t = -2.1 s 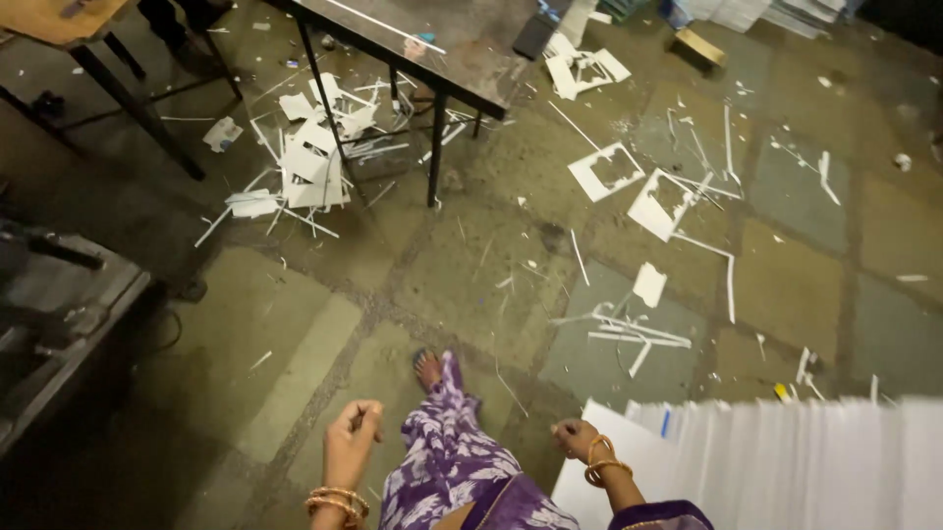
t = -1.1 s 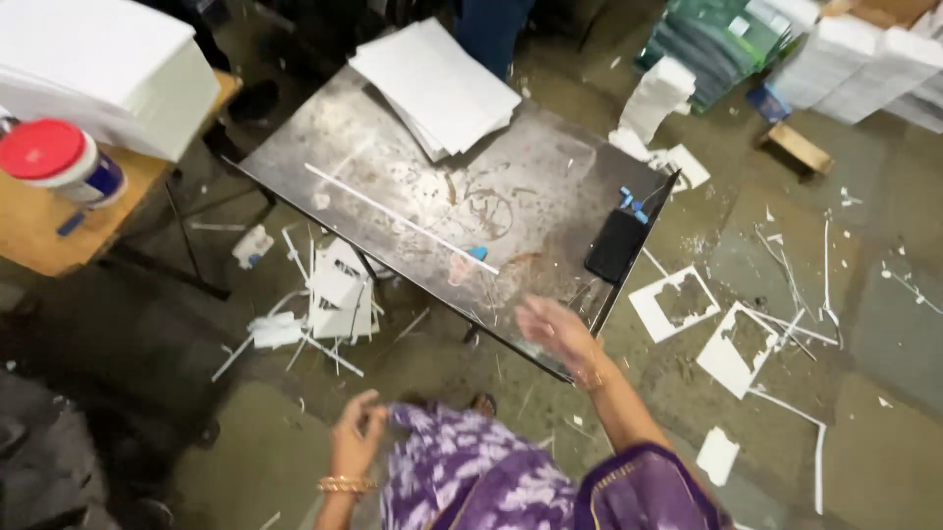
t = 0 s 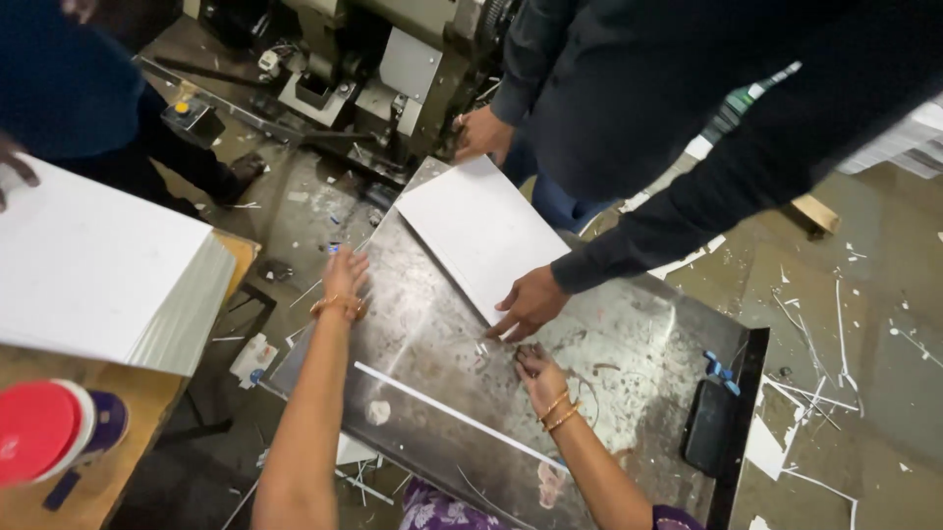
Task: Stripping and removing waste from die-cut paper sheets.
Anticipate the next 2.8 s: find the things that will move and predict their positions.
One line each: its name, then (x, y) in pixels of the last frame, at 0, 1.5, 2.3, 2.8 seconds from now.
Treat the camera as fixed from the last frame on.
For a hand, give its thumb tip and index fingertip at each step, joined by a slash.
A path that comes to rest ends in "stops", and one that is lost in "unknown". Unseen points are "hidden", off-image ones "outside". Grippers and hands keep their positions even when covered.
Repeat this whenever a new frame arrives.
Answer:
thick stack of white die-cut sheets: (480, 236) (507, 390) outside outside
left hand: (342, 248)/(351, 249) (432, 382)/(418, 382) outside outside
right hand: (529, 361)/(532, 343) (575, 442)/(573, 443) unknown

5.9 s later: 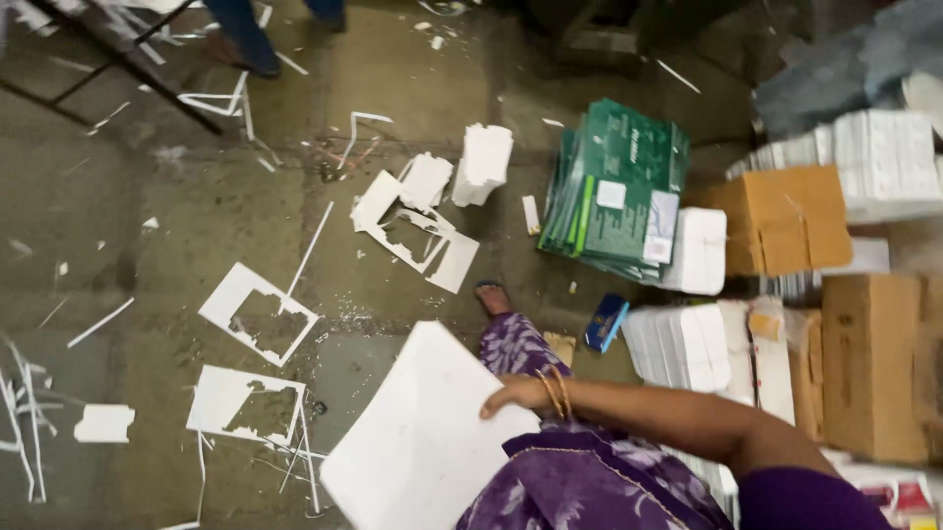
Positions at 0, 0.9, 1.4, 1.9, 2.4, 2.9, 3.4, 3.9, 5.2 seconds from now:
thick stack of white die-cut sheets: (427, 434) (499, 264) (411, 300) (409, 318) (389, 318) (404, 313) (403, 301) (409, 304) (430, 336)
right hand: (487, 415)/(483, 413) (527, 273)/(520, 269) (444, 293)/(427, 286) (433, 292)/(418, 289) (432, 280)/(417, 261) (429, 272)/(413, 253) (421, 255)/(416, 248) (421, 253)/(417, 253) (443, 241)/(448, 228)

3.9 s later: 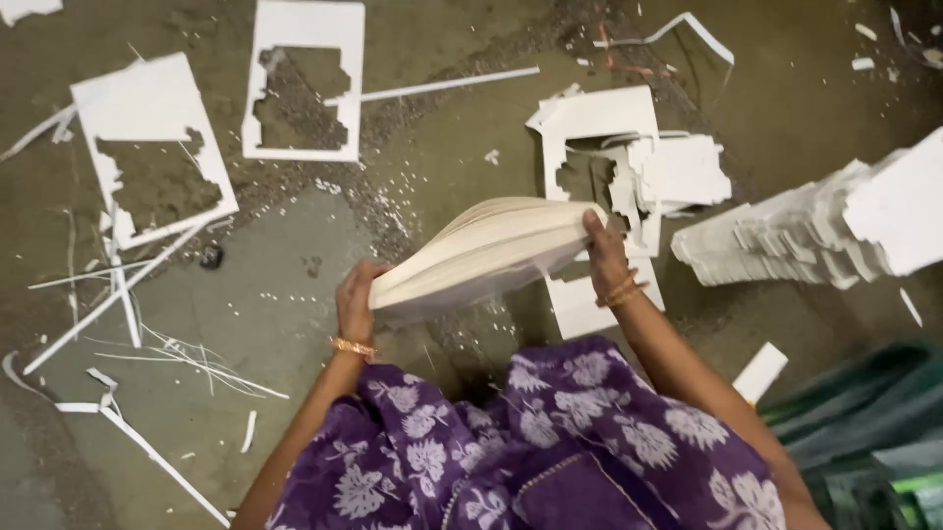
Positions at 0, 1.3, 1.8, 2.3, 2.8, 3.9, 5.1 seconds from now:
thick stack of white die-cut sheets: (486, 258) (453, 334) (459, 326) (444, 330) (440, 346) (442, 303) (504, 279)
white paper waste frame: (600, 159) (564, 175) (494, 145) (170, 75) stops
torn white paper waste frame: (592, 302) (579, 308) (552, 236) (309, 170) stops
short pile of white carton blanks: (687, 171) (687, 171) (687, 171) (687, 171) (665, 179) (670, 194) (670, 194)
left hand: (362, 264)/(385, 269) (397, 370)/(417, 332) (396, 364)/(408, 329) (399, 361)/(404, 321) (374, 351)/(391, 329) (383, 325)/(383, 292) (415, 290)/(401, 260)
right hand: (592, 215)/(572, 216) (590, 257)/(612, 252) (563, 189)/(565, 165) (455, 154)/(448, 114) (621, 166)/(647, 145) (480, 261)/(479, 211) (595, 292)/(613, 251)

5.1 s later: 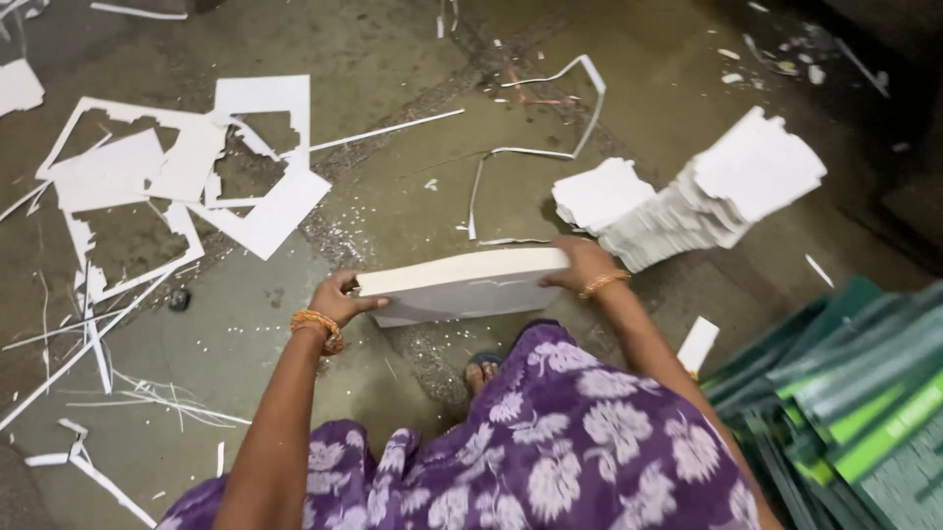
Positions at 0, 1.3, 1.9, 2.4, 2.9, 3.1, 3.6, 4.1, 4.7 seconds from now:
thick stack of white die-cut sheets: (461, 284) (435, 294) (432, 296) (433, 297) (447, 300) (451, 305) (471, 283) (454, 288) (454, 287)
left hand: (383, 305)/(368, 282) (377, 324)/(344, 315) (388, 331)/(347, 324) (389, 333)/(341, 324) (391, 322)/(389, 335) (404, 323)/(410, 330) (490, 418)/(496, 412) (305, 330)/(309, 336) (409, 298)/(370, 283)
right hand: (543, 284)/(553, 246) (508, 285)/(532, 264) (502, 292)/(518, 284) (529, 309)/(532, 305) (524, 299)/(538, 293) (515, 297)/(531, 294) (495, 280)/(509, 274) (470, 259)/(468, 219) (468, 341)/(455, 289)

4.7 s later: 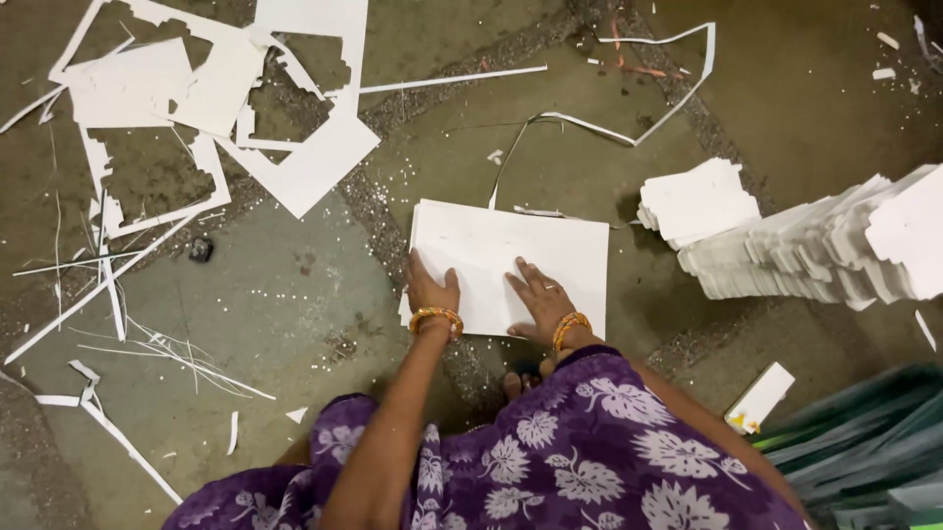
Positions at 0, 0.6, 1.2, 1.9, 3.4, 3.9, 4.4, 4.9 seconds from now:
thin batch of white die-cut sheets: hidden (513, 275) (509, 309) (507, 329) (524, 322) (526, 317) (495, 327) (496, 309)
small bunch of white carton blanks: hidden hidden hidden hidden (471, 341) (473, 337) (530, 289) (555, 276)
left hand: (452, 272)/(412, 248) (449, 243)/(434, 244) (470, 306)/(477, 290) (486, 341)/(503, 322) (434, 274)/(445, 278) (438, 265)/(452, 282) (414, 260)/(417, 282) (541, 305)/(513, 249)
right hand: (514, 333)/(508, 273) (514, 334)/(510, 275) (539, 224)/(528, 227) (518, 241)/(524, 263) (469, 337)/(473, 343) (475, 338)/(480, 334) (543, 298)/(546, 282) (548, 290)/(550, 269)

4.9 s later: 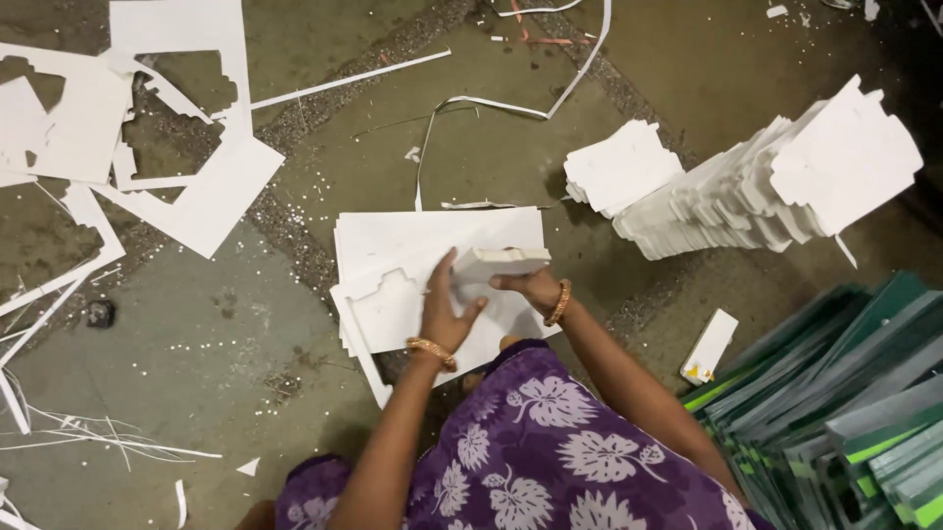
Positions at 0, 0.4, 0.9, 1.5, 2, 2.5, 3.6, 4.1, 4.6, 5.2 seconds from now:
thin batch of white die-cut sheets: (445, 312) (445, 312) (445, 312) (448, 306) (448, 301) (456, 300) (427, 315) (426, 315) (443, 307) (433, 309)
small bunch of white carton blanks: (501, 265) (481, 237) (486, 243) (615, 155) stops
small bunch of white carton blanks: hidden hidden hidden hidden hidden hidden (478, 320) (447, 313) (382, 257) (436, 266)
left hand: (486, 301)/(447, 249) (454, 267)/(448, 250) (462, 264)/(458, 251) (446, 326)/(413, 308) (448, 300)/(413, 298) (473, 295)/(461, 293) (474, 338)/(475, 303) (445, 333)/(459, 304) (376, 266)/(367, 250) (438, 283)/(422, 274)
right hand: (494, 282)/(493, 259) (497, 269)/(495, 254) (480, 293)/(471, 294) (551, 207)/(545, 213) (533, 286)/(550, 269) (546, 250)/(556, 246) (512, 204)/(515, 237) (508, 202)/(514, 237) (496, 239)/(512, 239) (460, 280)/(457, 260)

